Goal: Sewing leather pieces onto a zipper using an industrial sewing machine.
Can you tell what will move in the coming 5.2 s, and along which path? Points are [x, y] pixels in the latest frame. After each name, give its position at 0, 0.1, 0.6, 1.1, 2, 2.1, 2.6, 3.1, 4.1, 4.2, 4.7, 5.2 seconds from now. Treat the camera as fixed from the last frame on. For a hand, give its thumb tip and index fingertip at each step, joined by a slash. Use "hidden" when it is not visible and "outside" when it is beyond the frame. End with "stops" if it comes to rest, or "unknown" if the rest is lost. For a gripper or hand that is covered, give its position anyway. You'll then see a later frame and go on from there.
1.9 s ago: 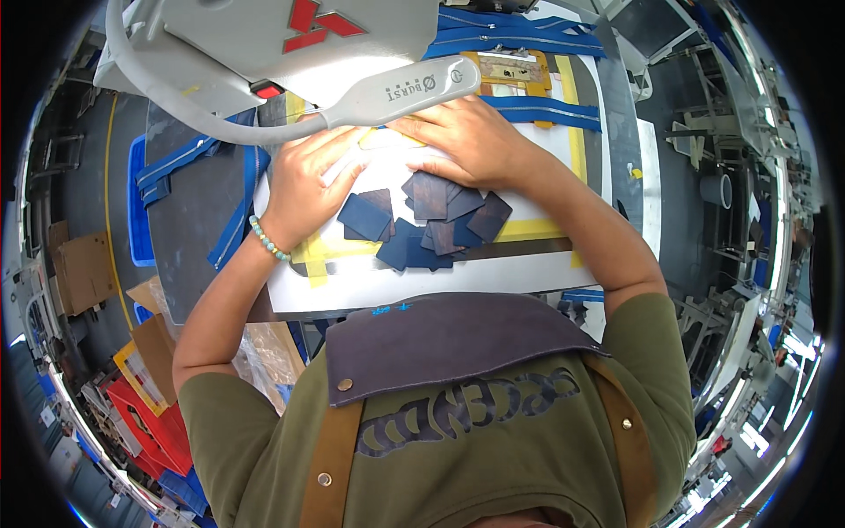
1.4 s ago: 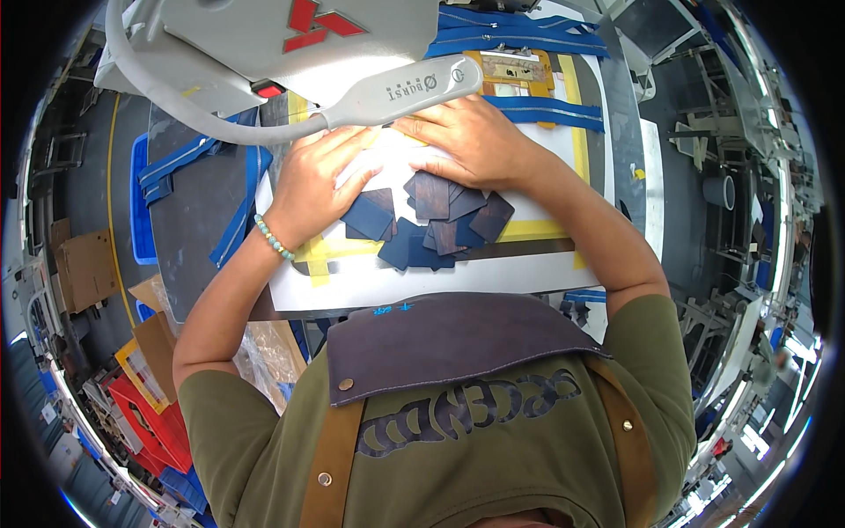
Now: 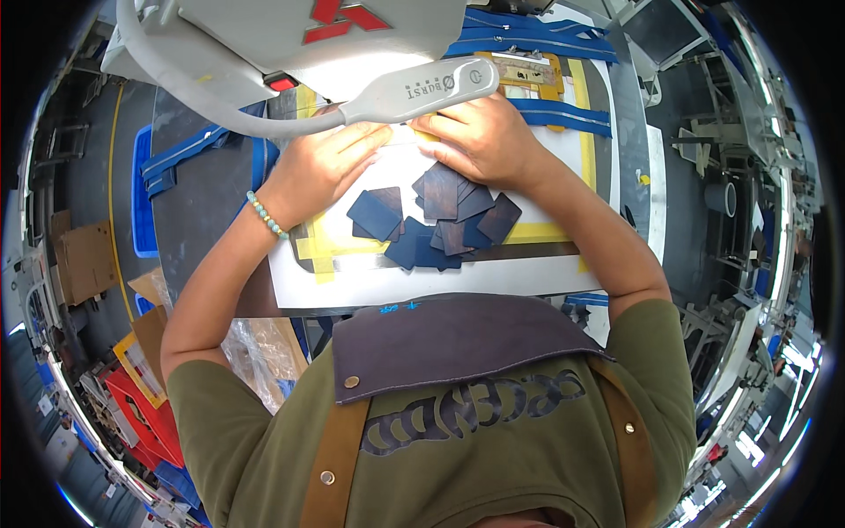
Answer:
blue zipper with leather end tab: [544, 114] [544, 114] [547, 111] [551, 114] [553, 114] [554, 113] [552, 103] [566, 103] [480, 144] [467, 181] [408, 259] [404, 266]
black thread snips: hidden hidden hidden hidden hidden hidden hidden hidden [647, 252] [647, 252] [647, 252] [639, 188]
left hand: [370, 160]/[381, 138] [370, 154]/[383, 134] [379, 150]/[395, 128] [379, 146]/[390, 129] [375, 146]/[393, 128] [375, 146]/[393, 128] [368, 151]/[380, 123] [356, 148]/[366, 113] [371, 151]/[380, 115] [380, 164]/[383, 120] [335, 178]/[340, 164] [396, 244]/[374, 232]
right hand: [430, 150]/[421, 127] [430, 149]/[421, 125] [444, 142]/[431, 121] [454, 139]/[442, 121] [458, 138]/[441, 117] [456, 138]/[439, 116] [457, 125]/[446, 107] [459, 106]/[450, 83] [449, 147]/[451, 130] [430, 200]/[433, 180] [568, 323]/[554, 299] [644, 199]/[640, 173]

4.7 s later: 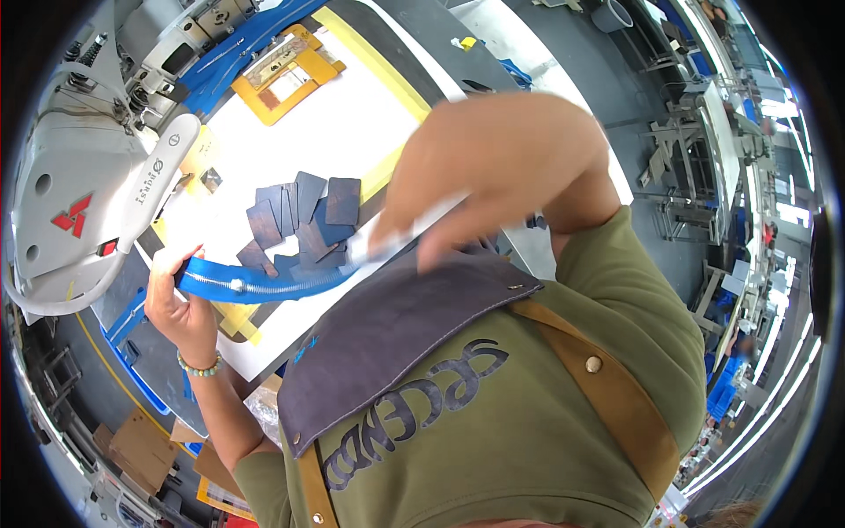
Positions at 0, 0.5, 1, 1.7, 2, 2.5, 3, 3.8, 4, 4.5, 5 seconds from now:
blue zipper with leather end tab: [257, 286] [280, 290] [261, 310] [200, 339] [210, 400] [163, 432] [129, 327] [215, 263] [224, 246] [203, 261] [242, 292]
bunch of blue zippers: [135, 330] [135, 330] [135, 330] [135, 330] [137, 419] [155, 376] [147, 365] hidden hidden hidden hidden
black thread snips: [478, 87] [451, 56] [206, 233] [177, 286] [196, 347] [141, 347] [163, 284] [208, 201] [212, 152] [215, 147] [226, 129]
left hand: [201, 265]/[196, 254] [264, 278]/[242, 283] [240, 292]/[218, 284] [171, 327]/[171, 321] [178, 383]/[176, 376] [128, 443]/[126, 390] [85, 352]/[96, 336] [197, 256]/[181, 228] [200, 236]/[193, 219] [157, 259]/[151, 249] [218, 231]/[217, 198]
right hand: [419, 235]/[391, 224] [466, 59]/[448, 43] [212, 239]/[214, 234] [163, 272]/[168, 284] [189, 365]/[198, 360] [148, 359]/[166, 330] [338, 70]/[341, 73] [219, 205]/[206, 189] [221, 157]/[214, 141] [221, 163]/[229, 148] [228, 128]/[216, 122]

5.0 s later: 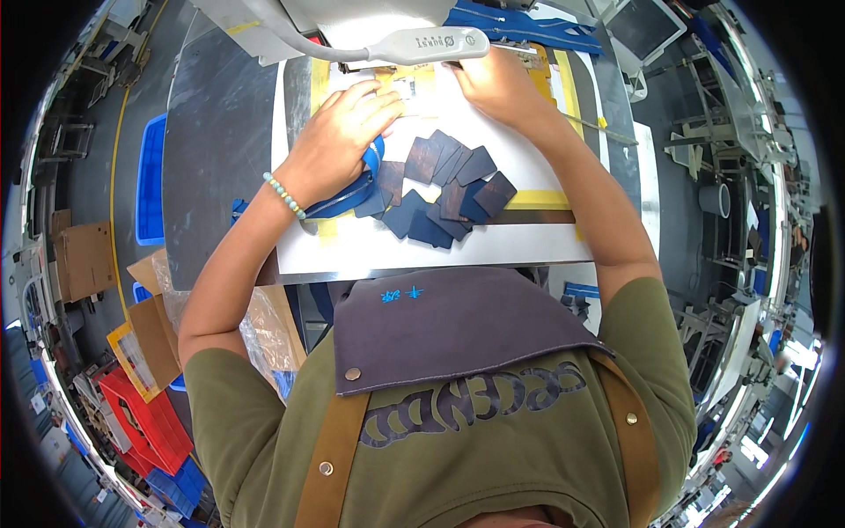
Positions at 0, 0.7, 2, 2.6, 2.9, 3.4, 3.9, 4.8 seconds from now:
blue zipper with leather end tab: [351, 193] [346, 194] [424, 167] [419, 167] stops
black thread snips: [458, 66] [412, 140] [482, 93] [485, 83] [477, 98] [480, 95] [473, 110] [504, 97]
left hand: [377, 129]/[403, 105] [349, 130]/[383, 89] [418, 126]/[421, 121] [406, 100]/[417, 109] [403, 100]/[418, 107] [417, 104]/[425, 117] [437, 128]/[440, 112] [435, 107]/[427, 111]
right hand: [447, 65]/[440, 52] [403, 148]/[400, 138] [447, 115]/[456, 112] [471, 89]/[460, 93] [443, 112]/[451, 102] [445, 112]/[453, 101] [432, 121]/[445, 104] [489, 74]/[476, 85]

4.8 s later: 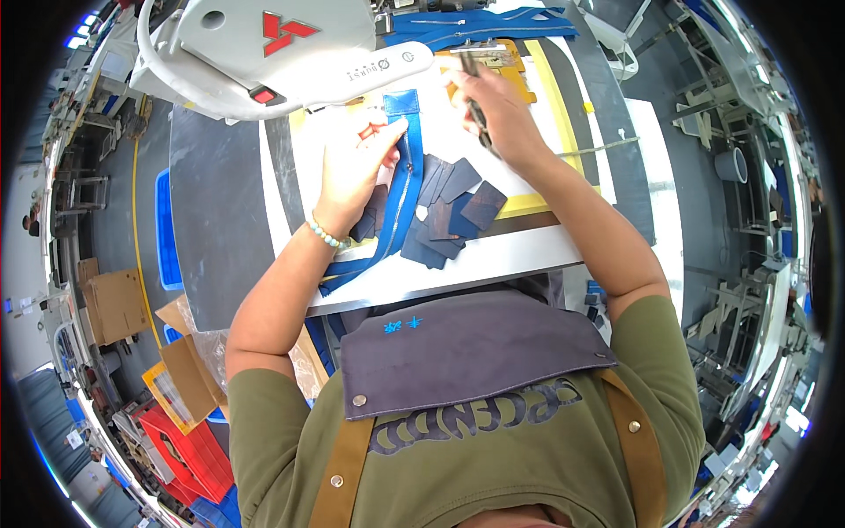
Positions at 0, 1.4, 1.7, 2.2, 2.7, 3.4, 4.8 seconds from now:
blue zipper with leather end tab: [401, 195] [405, 213] [402, 208] [403, 208] [403, 210] [398, 216] [398, 203]
black thread snips: [475, 103] [457, 90] [453, 92] [426, 124] [424, 120] [410, 127] [418, 112]
left hand: [405, 128]/[400, 133] [414, 135]/[415, 145] [402, 130]/[404, 143] [400, 131]/[406, 141] [403, 133]/[406, 146] [406, 136]/[403, 140] [400, 133]/[394, 143]
right hand: [453, 83]/[445, 96] [424, 104]/[427, 91] [445, 107]/[429, 80] [416, 137]/[405, 108] [421, 132]/[405, 105] [421, 132]/[407, 125] [425, 125]/[411, 103]

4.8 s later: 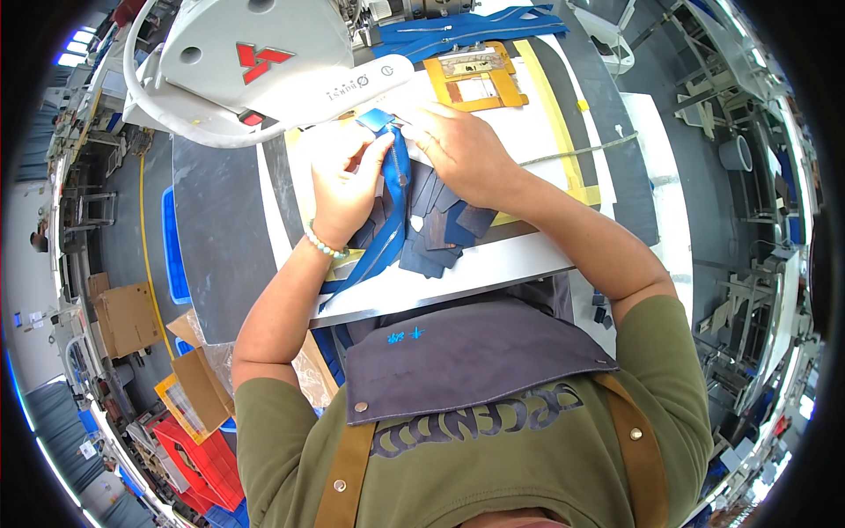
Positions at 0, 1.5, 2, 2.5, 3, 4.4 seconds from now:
blue zipper with leather end tab: [393, 215] [393, 240] [385, 223] [382, 243] [382, 225] [384, 233]
black thread snips: [407, 123] [460, 81] [446, 119] [440, 114] [419, 120] [405, 130]
left hand: [391, 145]/[386, 156] [414, 182]/[404, 188] [390, 146]/[402, 160] [399, 157]/[400, 139] [359, 132]/[373, 132] [378, 144]/[380, 160]
right hand: [414, 136]/[400, 115] [458, 86]/[449, 62] [430, 125]/[424, 93] [407, 137]/[411, 127] [416, 134]/[409, 111] [404, 147]/[409, 131]

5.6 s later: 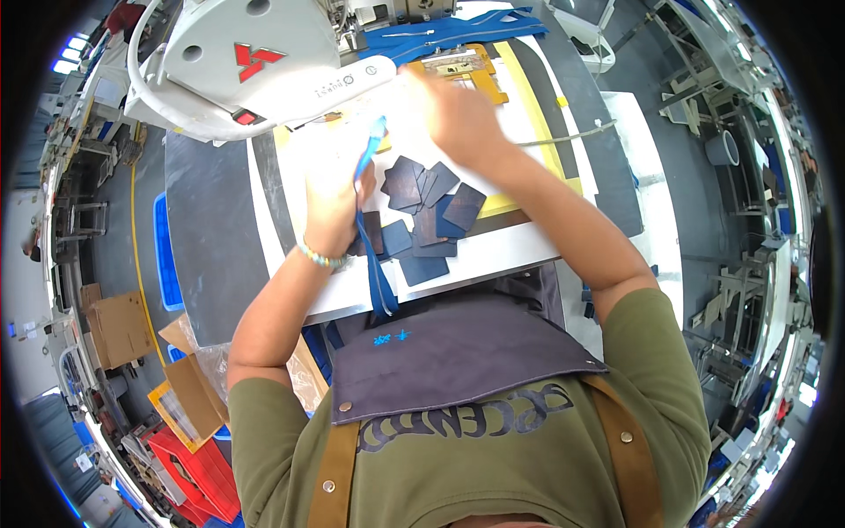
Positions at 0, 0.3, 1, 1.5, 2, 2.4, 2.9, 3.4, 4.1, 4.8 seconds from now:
blue zipper with leather end tab: [367, 224] [365, 225] [370, 239] [368, 241] [372, 235] [374, 237] [379, 238] [372, 238] [374, 238] [368, 243]
black thread snips: [419, 95] [426, 87] [412, 130] [407, 134] [426, 107] [425, 116] [412, 141] [433, 113] [422, 120] [413, 121]
left hand: [360, 146]/[368, 162] [351, 132]/[370, 137] [383, 156]/[382, 156] [375, 148]/[393, 162] [375, 144]/[387, 156] [374, 143]/[386, 143] [380, 147]/[392, 162] [373, 147]/[383, 147] [379, 144]/[389, 162] [371, 143]/[379, 157]
right hand: [413, 106]/[411, 88] [416, 104]/[408, 64] [398, 136]/[391, 128] [411, 138]/[408, 125] [396, 124]/[391, 114] [397, 133]/[392, 114] [406, 149]/[398, 127] [398, 133]/[403, 110] [395, 133]/[402, 123] [401, 132]/[412, 119]

